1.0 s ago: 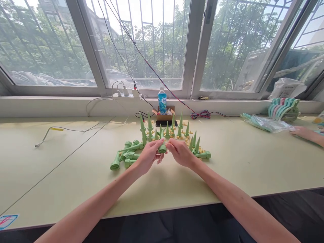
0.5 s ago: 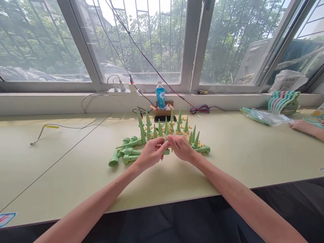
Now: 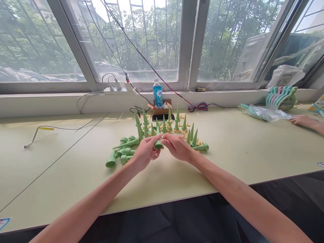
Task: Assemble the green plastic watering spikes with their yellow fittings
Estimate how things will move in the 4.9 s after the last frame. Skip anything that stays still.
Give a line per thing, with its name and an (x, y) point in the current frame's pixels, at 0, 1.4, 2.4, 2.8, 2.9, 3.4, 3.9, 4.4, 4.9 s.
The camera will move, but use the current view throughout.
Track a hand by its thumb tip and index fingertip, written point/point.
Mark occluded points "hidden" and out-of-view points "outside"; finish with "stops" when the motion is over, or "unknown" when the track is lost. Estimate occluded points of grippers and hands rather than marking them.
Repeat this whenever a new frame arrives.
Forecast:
right hand: (163, 141)/(167, 146) (165, 137)/(169, 146) (163, 138)/(163, 140) (164, 139)/(163, 141) (164, 139)/(165, 143) (163, 140)/(166, 145) (162, 141)/(165, 145) (162, 141)/(166, 147) (162, 141)/(167, 146)

